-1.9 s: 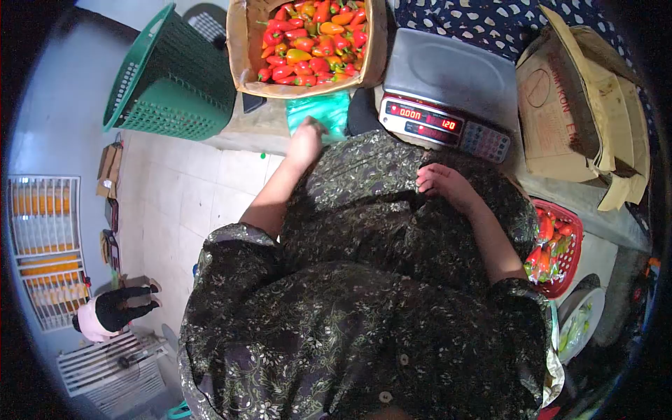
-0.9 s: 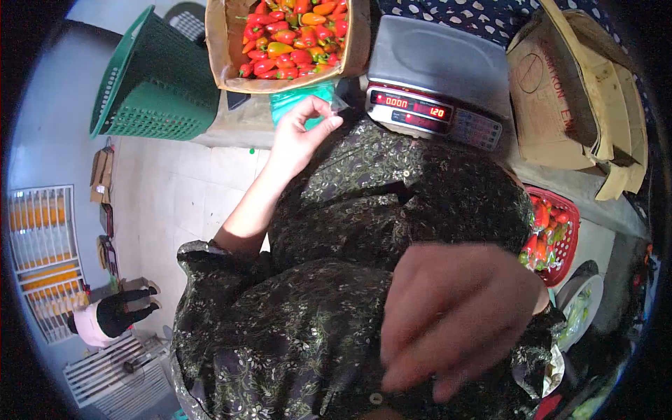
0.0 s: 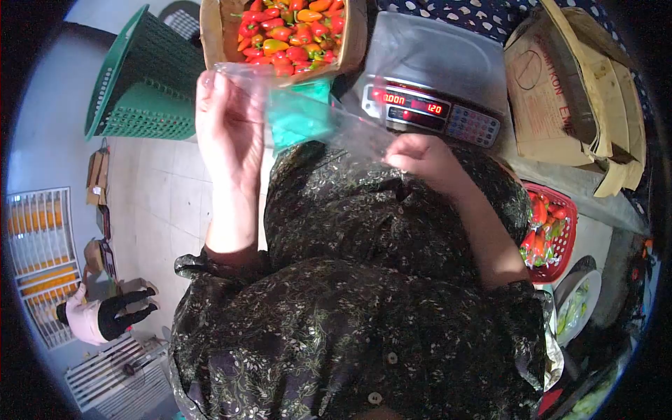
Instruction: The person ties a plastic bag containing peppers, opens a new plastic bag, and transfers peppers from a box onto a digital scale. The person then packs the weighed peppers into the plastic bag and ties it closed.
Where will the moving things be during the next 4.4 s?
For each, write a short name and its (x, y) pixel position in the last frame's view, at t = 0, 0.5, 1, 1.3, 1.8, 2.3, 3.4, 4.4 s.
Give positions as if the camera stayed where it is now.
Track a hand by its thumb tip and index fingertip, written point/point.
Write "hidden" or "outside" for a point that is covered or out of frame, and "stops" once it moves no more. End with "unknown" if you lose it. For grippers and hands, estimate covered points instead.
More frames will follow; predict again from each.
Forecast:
clear plastic bag: (310, 110) (372, 135) (333, 150) (353, 142) (380, 155) (402, 144) (419, 137) (412, 145)
second clear plastic bag: hidden hidden hidden hidden (409, 97) (422, 93) stops
left hand: (218, 79)/(214, 78) (354, 137)/(331, 94) (418, 161)/(416, 153) (444, 155)/(446, 151) (395, 102)/(396, 96) (410, 123)/(414, 113) (412, 118)/(400, 124) (420, 137)/(417, 123)
right hand: (391, 162)/(391, 161) (410, 167)/(416, 168) (433, 150)/(421, 152) (430, 130)/(412, 123) (411, 131)/(402, 139) (427, 130)/(425, 133) (438, 121)/(431, 126) (423, 134)/(421, 142)

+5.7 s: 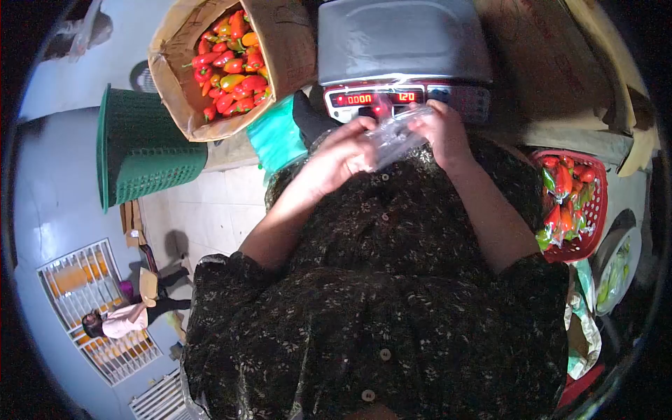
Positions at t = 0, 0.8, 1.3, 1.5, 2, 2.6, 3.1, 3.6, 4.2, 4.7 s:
clear plastic bag: (397, 138) (369, 139) (363, 140) (364, 149) (360, 151) stops
second clear plastic bag: (383, 85) (374, 82) (353, 79) (361, 77) (360, 72) (356, 57) (320, 98) hidden hidden hidden
left hand: (370, 145)/(373, 128) (367, 83)/(364, 57) (341, 104)/(333, 76) (386, 83)/(380, 48) (376, 90)/(369, 67) (369, 79)/(366, 75) (293, 111)/(297, 102) (300, 137)/(293, 137) (278, 80)/(259, 71) (268, 88)/(255, 79)
right hand: (413, 116)/(412, 116) (398, 141)/(392, 142) (395, 145)/(383, 144) (389, 152)/(380, 152) stops

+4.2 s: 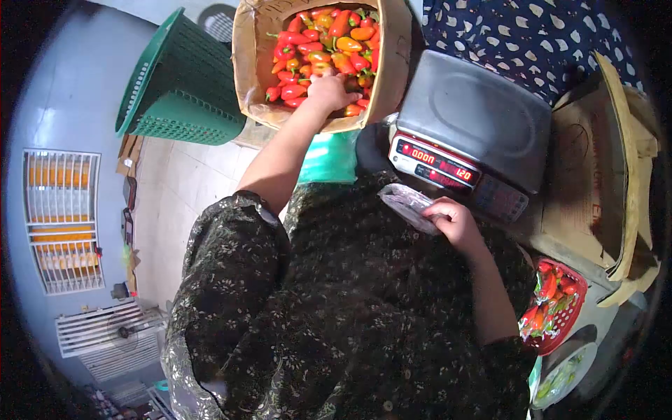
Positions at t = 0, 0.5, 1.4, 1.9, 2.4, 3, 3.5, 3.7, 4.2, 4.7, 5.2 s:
slender pointed red pepper: hidden hidden hidden hidden hidden hidden hidden hidden (336, 58) (487, 133) (486, 134)
short conical red pepper: hidden hidden hidden hidden hidden hidden hidden hidden (337, 37) (493, 115) (495, 116)
small stubby red pepper: hidden hidden hidden hidden hidden hidden hidden hidden (322, 31) (511, 137) (510, 134)
left hand: (358, 99)/(342, 79) (346, 103)/(334, 86) (334, 118)/(333, 94) (333, 113)/(326, 95) (346, 96)/(342, 94) (361, 92)/(354, 75) (380, 116)/(381, 84) (385, 101)/(382, 83) (339, 34)/(337, 33) (501, 142)/(507, 116) (515, 159)/(526, 133)

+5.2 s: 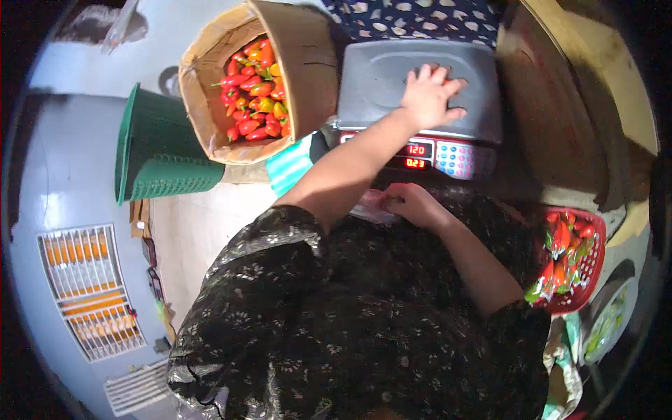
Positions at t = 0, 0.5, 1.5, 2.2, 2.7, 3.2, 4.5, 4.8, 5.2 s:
plump round red pepper: hidden hidden hidden hidden hidden hidden (242, 109) (335, 77) (395, 79)
left hand: (462, 116)/(464, 85) (282, 70)/(267, 57) (270, 87)/(263, 81) (377, 98)/(383, 81) (375, 98)/(369, 80) (358, 203)/(370, 193) (246, 107)/(248, 105) (327, 92)/(313, 87) (401, 85)/(396, 79)
right hand: (389, 208)/(381, 202) (390, 212)/(376, 204) (390, 209)/(378, 202) (391, 209)/(379, 203) (389, 204)/(380, 200) (393, 201)/(384, 199) (399, 200)/(385, 187) stops

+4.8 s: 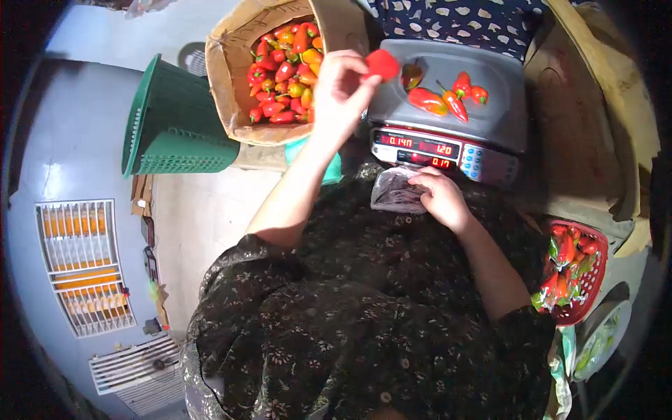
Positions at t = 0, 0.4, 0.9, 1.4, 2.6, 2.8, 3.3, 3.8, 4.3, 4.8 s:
clear plastic bag: (398, 190) (400, 189) (403, 190) (399, 183) (424, 170) (419, 176) (419, 173) (423, 166) (420, 167) (418, 170)
slender pointed red pepper: (456, 105) (456, 105) (456, 105) (456, 105) (456, 105) (451, 114) (438, 141) hidden hidden hidden
large red-orange pepper: (427, 101) (427, 101) (427, 101) (427, 101) (427, 172) (423, 172) (426, 172) hidden hidden hidden
plump round red pepper: (381, 66) (431, 78) stops
left hand: (376, 79)/(363, 71) (438, 85)/(434, 78) (388, 199)/(399, 168) (401, 147)/(404, 135) (429, 173)/(427, 155) (467, 125)/(482, 115) (451, 150)/(446, 144) (447, 165)/(444, 159) (421, 187)/(436, 177) (427, 177)/(425, 171)
right hand: (425, 196)/(413, 183) (427, 195)/(411, 180) (427, 198)/(414, 182) (424, 205)/(411, 189) (435, 182)/(435, 153) (433, 180)/(430, 154) (437, 180)/(435, 151) stops

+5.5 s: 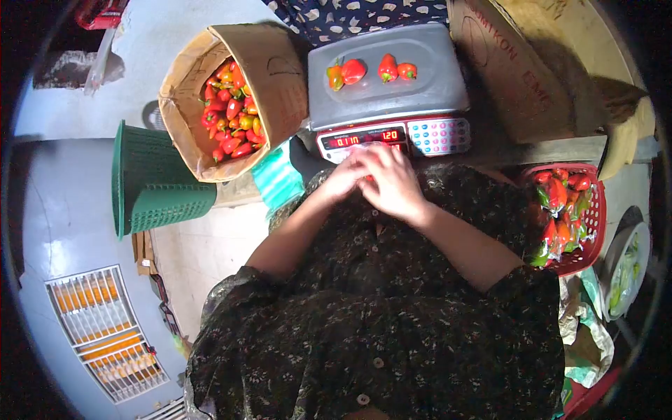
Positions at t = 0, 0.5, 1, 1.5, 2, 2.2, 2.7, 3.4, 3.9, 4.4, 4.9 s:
clear plastic bag: (362, 163) (369, 160) (367, 163) (351, 172) (349, 180) (348, 184) (349, 183) (348, 180) (356, 184) (371, 168) (338, 193)
slender pointed red pepper: hidden (385, 157) (388, 154) (374, 157) (370, 162) (370, 171) (374, 162) (364, 159) (360, 174) (365, 156) (359, 178)
large red-orange pepper: hidden (367, 141) (372, 145) (355, 147) (360, 156) (365, 156) (359, 158) hidden hidden hidden hidden
orange-green pepper: (335, 78) (335, 78) (335, 78) (335, 78) (335, 78) (335, 78) (335, 78) (335, 78) (331, 121) (326, 195) (349, 184)
plump round red pepper: (353, 71) (353, 71) (353, 71) (353, 71) (353, 71) (353, 71) (353, 71) (353, 71) (352, 66) (326, 162) (331, 168)
left hand: (375, 171)/(383, 155) (373, 152)/(369, 131) (382, 157)/(365, 133) (366, 165)/(361, 150) (366, 179)/(366, 159) (366, 184)/(368, 170) (367, 168)/(366, 153) (342, 234)/(357, 205) (366, 73)/(344, 56) (320, 164)/(352, 180) (341, 172)/(346, 163)
right hand: (367, 181)/(361, 154) (354, 204)/(349, 196) (350, 215)/(354, 210) (355, 228)/(357, 226) (356, 233)/(356, 231) (354, 238)/(351, 235) (355, 241)/(348, 239) (378, 192)/(351, 178) (386, 182)/(357, 166) (388, 178)/(365, 136) (346, 252)/(315, 237)

